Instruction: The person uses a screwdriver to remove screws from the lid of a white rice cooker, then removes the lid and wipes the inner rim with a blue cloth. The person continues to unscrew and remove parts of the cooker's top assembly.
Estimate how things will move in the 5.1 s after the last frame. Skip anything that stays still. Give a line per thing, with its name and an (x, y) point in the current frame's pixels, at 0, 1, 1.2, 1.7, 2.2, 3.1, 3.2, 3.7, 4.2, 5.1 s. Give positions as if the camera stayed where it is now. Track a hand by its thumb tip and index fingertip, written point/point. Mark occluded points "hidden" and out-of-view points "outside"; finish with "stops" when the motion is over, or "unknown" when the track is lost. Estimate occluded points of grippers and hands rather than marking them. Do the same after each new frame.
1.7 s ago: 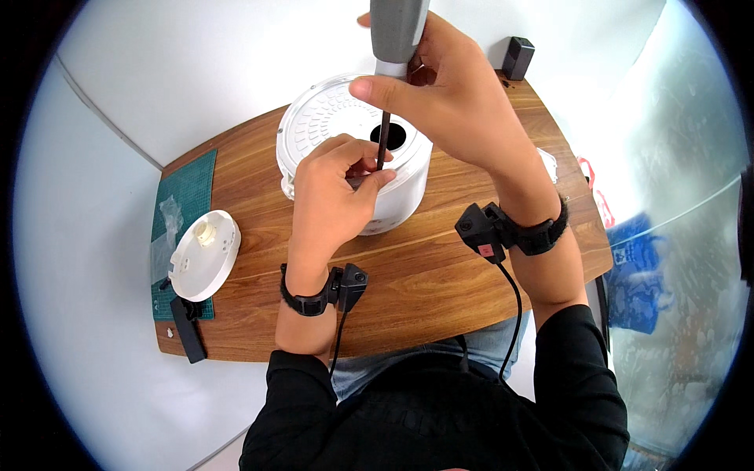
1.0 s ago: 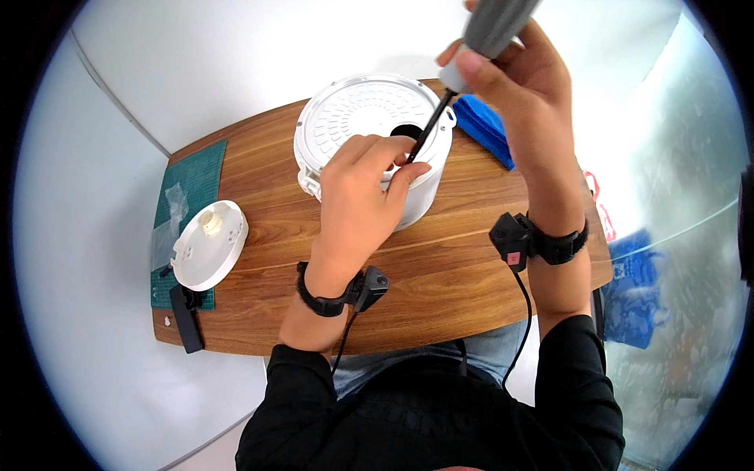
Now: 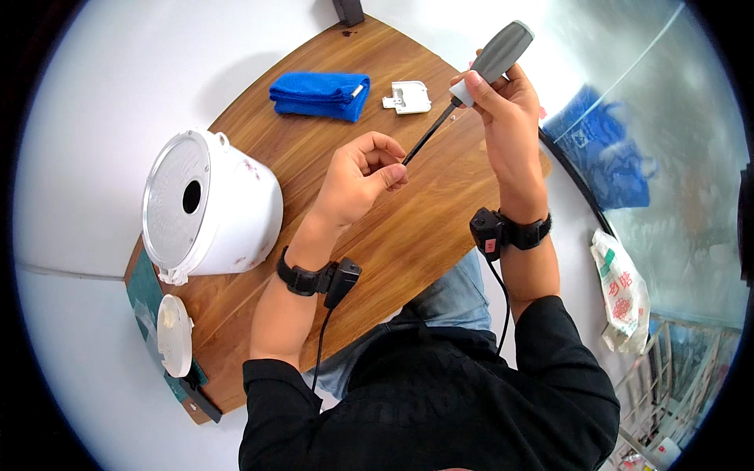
grey-handled screwdriver: (474, 84) (490, 101) (474, 99) (232, 233) (199, 201) (145, 174) (148, 176) (145, 186) (137, 202) (137, 187)
small silver screw: (402, 166) (406, 137) stops
left hand: (405, 170)/(401, 155) (402, 140)/(404, 128) (374, 179)/(377, 151) (193, 273)/(162, 245) (250, 251)/(204, 243) (209, 218)/(210, 211) (210, 217)/(211, 211) (210, 220)/(214, 214) (208, 219)/(206, 199) (207, 217)/(206, 205)
right hand: (469, 70)/(474, 53) (486, 89)/(496, 76) (469, 85)/(471, 70) (223, 245)/(209, 196) (177, 219)/(181, 164) (120, 187)/(127, 126) (123, 184)/(127, 124) (115, 191)/(125, 125) (125, 222)/(111, 166) (121, 232)/(123, 174)

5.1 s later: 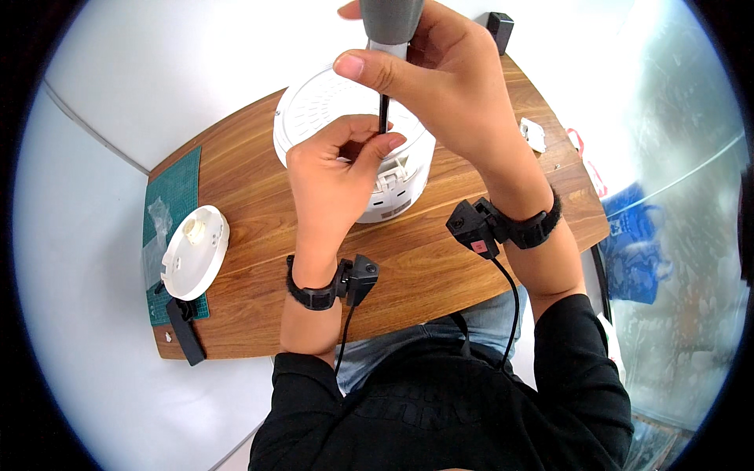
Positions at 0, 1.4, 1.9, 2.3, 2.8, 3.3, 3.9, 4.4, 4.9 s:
grey-handled screwdriver: (388, 49) (408, 45) (387, 45) (402, 47) (564, 119) (603, 189) (599, 193) (593, 187) (591, 187)
small silver screw: hidden hidden hidden (382, 150) (465, 195) hidden hidden hidden hidden
left hand: (382, 133)/(384, 123) (391, 139)/(389, 125) (386, 155)/(389, 121) (385, 150)/(387, 121) (464, 198)/(484, 162) (518, 183)/(514, 181) (524, 180)/(523, 177) stops
right hand: (336, 70)/(355, 28) (357, 52)/(391, 10) (364, 42)/(383, 11) (373, 29)/(396, 3) (579, 105)/(563, 76) (604, 179)/(607, 173) (597, 184)/(604, 179) (593, 179)/(598, 171) (590, 177)/(595, 172)

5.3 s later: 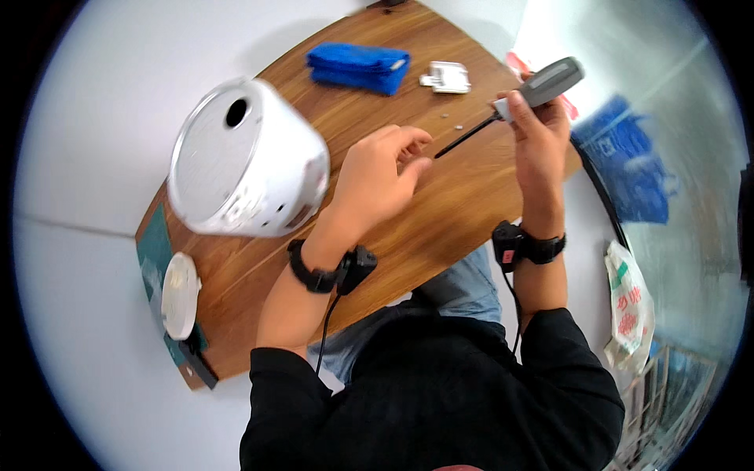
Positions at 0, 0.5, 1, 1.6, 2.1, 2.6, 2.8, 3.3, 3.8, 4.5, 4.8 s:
grey-handled screwdriver: (515, 104) (298, 69) (173, 118) (169, 136) (143, 167) (153, 142) (148, 155) (153, 149) (153, 151) (152, 134) (151, 151)
white rice cooker: (247, 160) (248, 158) (266, 151) stops
left hand: (424, 161)/(425, 143) (214, 227)/(185, 198) (274, 205)/(240, 186) (282, 201)/(246, 183) (225, 191)/(231, 170) (230, 170)/(237, 159) (231, 170)/(236, 159) (239, 175)/(239, 160) (240, 175)/(239, 163) (243, 176)/(241, 169) (251, 173)/(242, 177)
right hand: (512, 92)/(519, 77) (276, 67)/(287, 28) (136, 115)/(156, 73) (134, 143)/(146, 92) (128, 191)/(122, 152) (138, 172)/(150, 116) (122, 161)/(126, 112) (127, 153)/(127, 97) (124, 152)/(125, 87) (129, 182)/(146, 124) (129, 159)/(126, 120)

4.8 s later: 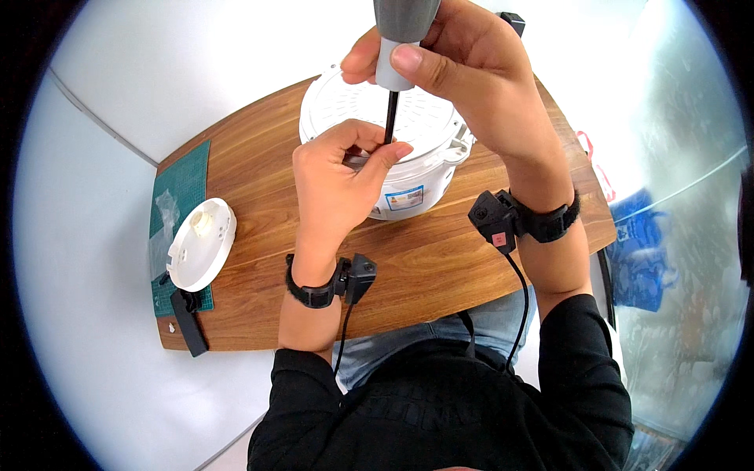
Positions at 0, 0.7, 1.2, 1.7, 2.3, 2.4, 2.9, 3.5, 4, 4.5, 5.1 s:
grey-handled screwdriver: (397, 61) (383, 51) (382, 53) (483, 52) (629, 194) (626, 200) (626, 216) (582, 190) (465, 166) (495, 78) (494, 58)
white rice cooker: (383, 139) (383, 139) (383, 139) (383, 139) (383, 139) (383, 139) (383, 139) (383, 139) (381, 132) (408, 130) (412, 122)
small silver screw: hidden (384, 160) (383, 158) (383, 148) hidden hidden hidden hidden (575, 205) hidden hidden
left hand: (399, 146)/(386, 145) (384, 163)/(396, 132) (388, 162)/(392, 134) (394, 149)/(396, 126) (549, 195)/(546, 188) (552, 184)/(552, 180) (545, 189)/(544, 187) (459, 271)/(463, 231) (340, 180)/(326, 116) (444, 177)/(415, 148) (443, 164)/(439, 142)
right hand: (390, 48)/(360, 13) (364, 41)/outside (354, 52)/outside (513, 32)/outside (639, 190)/(637, 183) (638, 197)/(637, 190) (634, 211)/(636, 208) (588, 183)/(589, 166) (448, 182)/(452, 126) (482, 63)/(488, 32) (485, 36)/(503, 13)

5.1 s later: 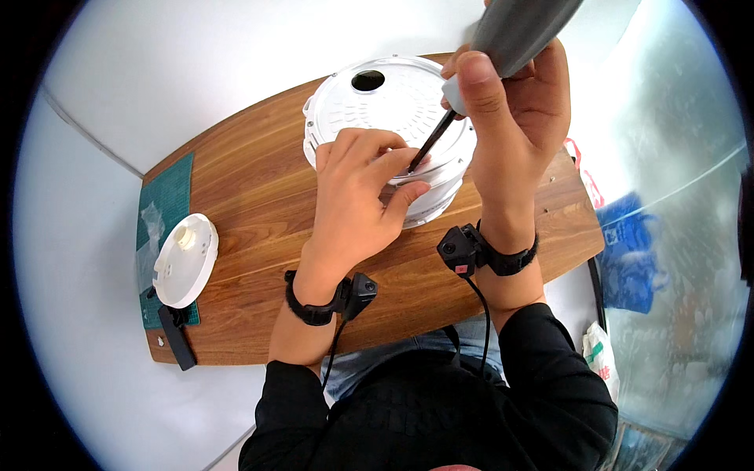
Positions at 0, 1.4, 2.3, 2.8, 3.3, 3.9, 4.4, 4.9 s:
grey-handled screwdriver: (474, 77) (442, 58) (419, 63) (455, 67) (452, 60) (433, 65) (452, 66) (580, 151)
small silver screw: (409, 172) hidden (411, 171) hidden hidden (411, 167) (408, 162) (463, 195)
left hand: (421, 184)/(417, 162) (412, 150)/(422, 136) (417, 149)/(422, 136) (426, 155)/(423, 140) (426, 160)/(417, 145) (416, 168)/(424, 131) (415, 160)/(419, 136) (465, 197)/(472, 179)
right hand: (463, 53)/(486, 23) (381, 67)/(398, 55) (411, 42)/(403, 31) (386, 68)/(411, 39) (387, 64)/(416, 30) (425, 35)/outside (461, 36)/(462, 2) (604, 151)/(597, 118)

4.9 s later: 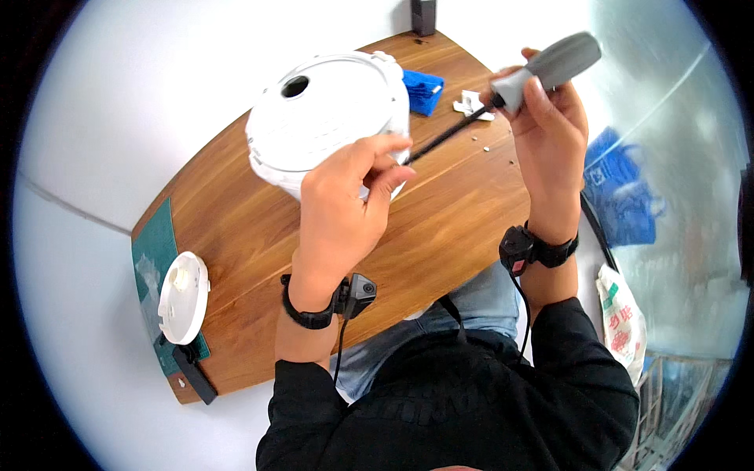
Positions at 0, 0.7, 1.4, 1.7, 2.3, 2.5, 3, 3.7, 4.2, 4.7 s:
grey-handled screwdriver: (514, 89) (577, 164) (554, 146) (438, 132) (395, 128) (395, 97) (333, 82) (318, 94) (286, 98) (276, 95)
white rice cooker: (329, 126) (329, 126) (329, 126) (329, 126) (333, 145) (334, 152) (332, 155) (326, 160) stops
small silver screw: (402, 166) (471, 159) (518, 156) hidden hidden hidden hidden hidden hidden hidden
left hand: (404, 168)/(405, 148) (485, 169)/(484, 165) (448, 207)/(455, 191) (268, 172)/(252, 144) (337, 197)/(302, 147) (381, 198)/(339, 142) (329, 187)/(338, 169) (325, 180)/(334, 170) (330, 183)/(336, 162) (329, 169)/(341, 159)
right hand: (537, 81)/(523, 51) (582, 160)/(585, 153) (564, 137)/(561, 124) (431, 131)/(430, 91) (375, 133)/(380, 90) (383, 86)/(385, 50) (308, 61)/(335, 14) (291, 67)/(316, 19) (261, 125)/(252, 59) (276, 116)/(242, 53)

